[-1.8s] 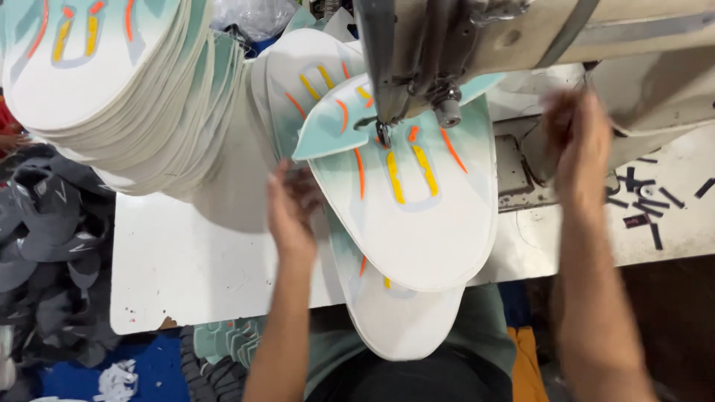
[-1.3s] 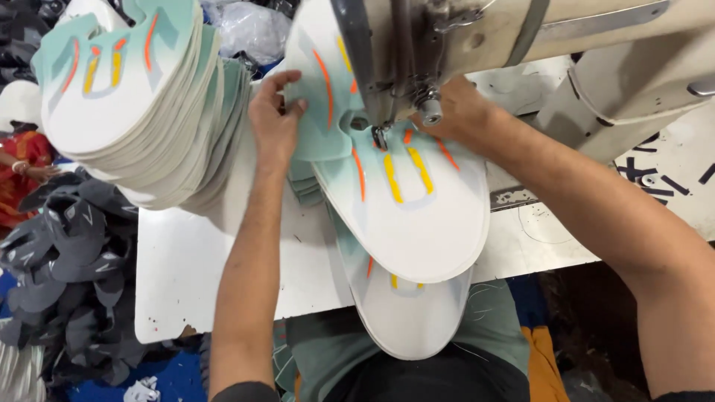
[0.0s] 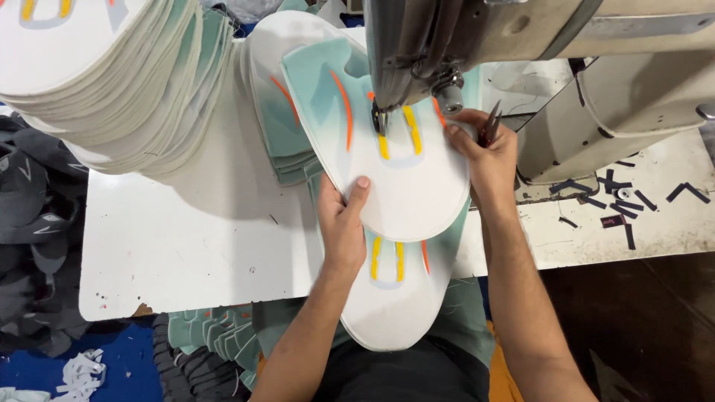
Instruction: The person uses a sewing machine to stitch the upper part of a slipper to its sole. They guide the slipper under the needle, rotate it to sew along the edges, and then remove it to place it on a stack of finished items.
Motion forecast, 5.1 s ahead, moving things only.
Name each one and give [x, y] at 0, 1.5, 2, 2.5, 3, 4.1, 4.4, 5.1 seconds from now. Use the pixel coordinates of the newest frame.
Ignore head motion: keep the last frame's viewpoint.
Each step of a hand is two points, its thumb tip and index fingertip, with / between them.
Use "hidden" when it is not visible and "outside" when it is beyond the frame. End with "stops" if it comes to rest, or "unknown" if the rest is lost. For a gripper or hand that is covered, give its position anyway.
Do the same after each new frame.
white and mint shoe upper: [397, 136] [416, 127] [410, 161] [396, 133] [383, 101] [383, 101] [383, 101] [361, 95]
white and mint shoe upper: [388, 266] [388, 266] [388, 266] [388, 266] [388, 266] [401, 204] [408, 176] [401, 167]
red-handled thread snips: [490, 125] [452, 215] [512, 199] [509, 158] [503, 243] [502, 200] [508, 163] hidden
left hand: [364, 180]/[353, 153] [394, 197]/[382, 172] [331, 220]/[327, 203] [312, 176]/[305, 158] [295, 231]/[289, 216] [349, 204]/[348, 183] [358, 177]/[346, 149] [316, 100]/[313, 77]
right hand: [450, 129]/[451, 118] [441, 207]/[451, 175] [492, 196]/[503, 164] [464, 156]/[468, 136] [477, 244]/[481, 220] [460, 195]/[460, 177] [469, 163]/[467, 150] [432, 108]/[436, 90]

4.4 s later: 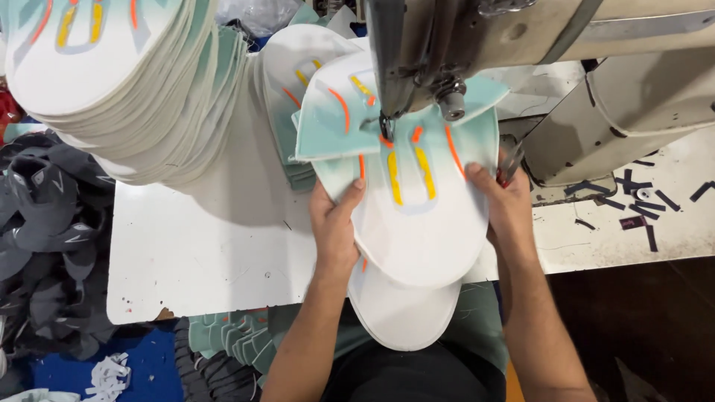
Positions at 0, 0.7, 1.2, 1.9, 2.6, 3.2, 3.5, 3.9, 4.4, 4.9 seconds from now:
white and mint shoe upper: [374, 100] [359, 104] [318, 49] [300, 83] stops
white and mint shoe upper: [410, 181] [404, 172] [404, 172] [402, 164] [415, 135] [418, 132] [416, 146] [396, 168] [387, 140] [377, 115]
red-handled thread snips: [511, 164] hidden hidden [496, 151] [471, 191] [493, 195] [443, 241] [516, 198] [511, 160] [513, 226]
left hand: [361, 183]/[349, 157] [319, 110]/[315, 88] [285, 103]/[284, 80] [373, 214]/[360, 184] [350, 175]/[344, 153] [359, 171]/[367, 167] [396, 222]/[387, 196] [319, 229]/[308, 207] [308, 188]/[301, 170] [292, 227]/[295, 214]
right hand: [471, 166]/[469, 153] [434, 112]/[436, 95] [461, 112]/[469, 98] [458, 149]/[454, 139] [453, 180]/[456, 155] [471, 187]/[474, 155] [440, 236]/[435, 196] [494, 187]/[494, 158] [466, 162]/[468, 144] [486, 225]/[484, 204]

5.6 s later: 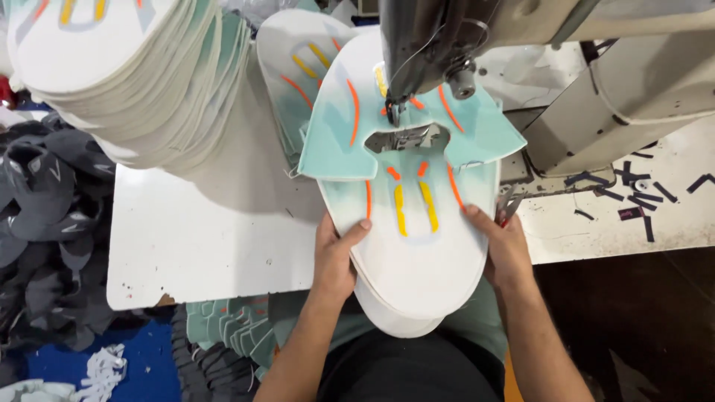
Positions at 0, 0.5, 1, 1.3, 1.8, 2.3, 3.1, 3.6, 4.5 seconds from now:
white and mint shoe upper: [400, 98] [400, 98] [400, 98] [400, 98] [370, 72] [358, 33] [313, 47] stops
white and mint shoe upper: [416, 210] [419, 190] [416, 161] [414, 147] [414, 147] [414, 147] [418, 154] [414, 139] [428, 110]
red-handled thread snips: [507, 208] [519, 185] [516, 150] hidden hidden hidden [522, 124] [509, 122] [458, 202]
left hand: [367, 224]/[358, 196] [366, 195]/[360, 174] [364, 162]/[356, 142] [323, 156]/[316, 138] [336, 86]/[321, 55] [325, 66]/[316, 37] [305, 150]/[292, 134] [384, 186]/[366, 158] [410, 176]/[400, 154]
right hand: [468, 207]/[469, 199] [476, 190]/[476, 174] [473, 149]/[475, 132] [543, 123]/[510, 123] [431, 96]/[437, 86] [439, 89]/[445, 79] [498, 132]/[515, 100] [465, 132]/[466, 113] [444, 185]/[457, 154]

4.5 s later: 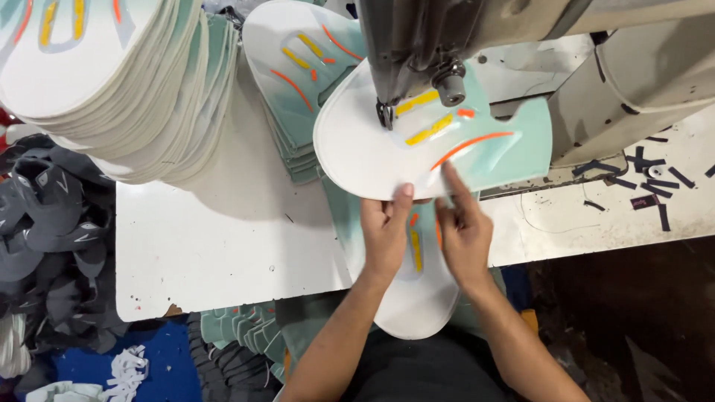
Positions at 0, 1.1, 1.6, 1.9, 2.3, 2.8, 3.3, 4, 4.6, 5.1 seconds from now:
white and mint shoe upper: [425, 121] [412, 154] [403, 139] [396, 107] [387, 101] stops
white and mint shoe upper: [411, 259] [411, 259] [411, 259] [411, 259] [411, 259] [411, 259] [395, 276] [406, 208] [408, 172] [402, 168]
red-handled thread snips: [458, 214] [510, 219] [528, 164] [523, 114] [514, 228] [474, 274] [489, 270] [518, 189] [517, 144] hidden
left hand: [407, 190]/[397, 166] [354, 218]/[342, 199] [322, 190]/[312, 173] [313, 149]/[303, 130] [322, 226]/[310, 212] [372, 274]/[329, 244] [370, 290]/[327, 260] [350, 213]/[352, 193] [357, 181]/[355, 162] [260, 98]/[275, 88]
right hand: [444, 197]/[456, 165] [502, 219]/[497, 190] [477, 168]/[485, 139] [473, 122]/[478, 101] [486, 230]/[494, 209] [453, 272]/[470, 240] [462, 270]/[482, 237] [475, 201]/[472, 194] [476, 153]/[478, 127] [473, 59]/[497, 39]

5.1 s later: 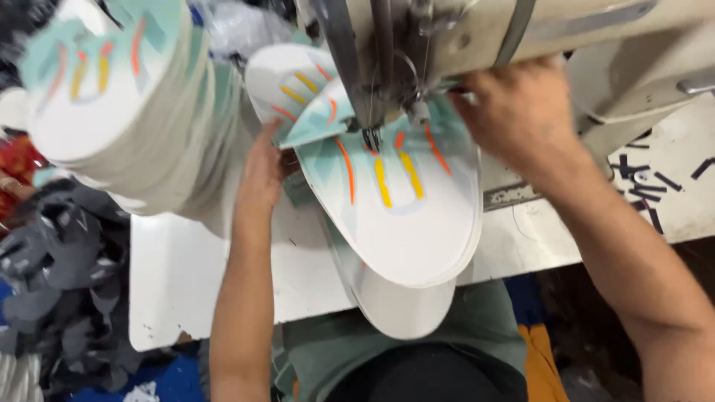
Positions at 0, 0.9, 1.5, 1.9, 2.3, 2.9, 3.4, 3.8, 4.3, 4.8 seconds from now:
white and mint shoe upper: [341, 109] [340, 108] [339, 106] [318, 83] [308, 111] [301, 101] stops
left hand: [272, 128]/[285, 119] [286, 121]/[283, 87] [289, 128]/[286, 107] [278, 132]/[274, 111] [313, 175]/[291, 155] [315, 176]/[289, 157] [328, 166]/[299, 143] [325, 163]/[293, 137] [327, 167]/[296, 138] [328, 170]/[296, 140]
right hand: [455, 90]/[474, 72] [421, 121]/[415, 113] [418, 130]/[418, 129] [413, 127]/[410, 119] [517, 167]/[518, 160] [464, 225]/[470, 209] stops

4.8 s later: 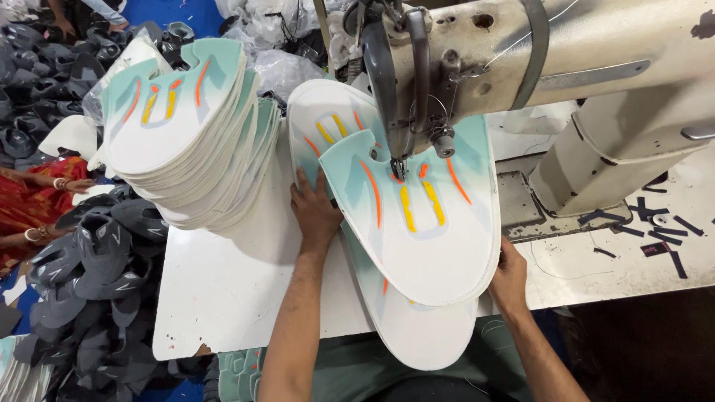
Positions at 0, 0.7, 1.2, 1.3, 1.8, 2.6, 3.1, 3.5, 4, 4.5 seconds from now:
left hand: [348, 196]/[320, 168] [317, 142]/[303, 125] [304, 184]/[310, 167] [289, 154]/[290, 130] [320, 245]/[337, 223] [406, 284]/[412, 272] [405, 287]/[412, 278] [406, 287]/[416, 281] stops
right hand: [475, 250]/[481, 234] [479, 247]/[484, 227] [475, 250]/[478, 236] [476, 249]/[479, 233] [472, 257]/[475, 242] [477, 254]/[480, 243] [482, 253]/[479, 247] [478, 253]/[477, 246] [468, 262]/[476, 244] [467, 262]/[477, 239]

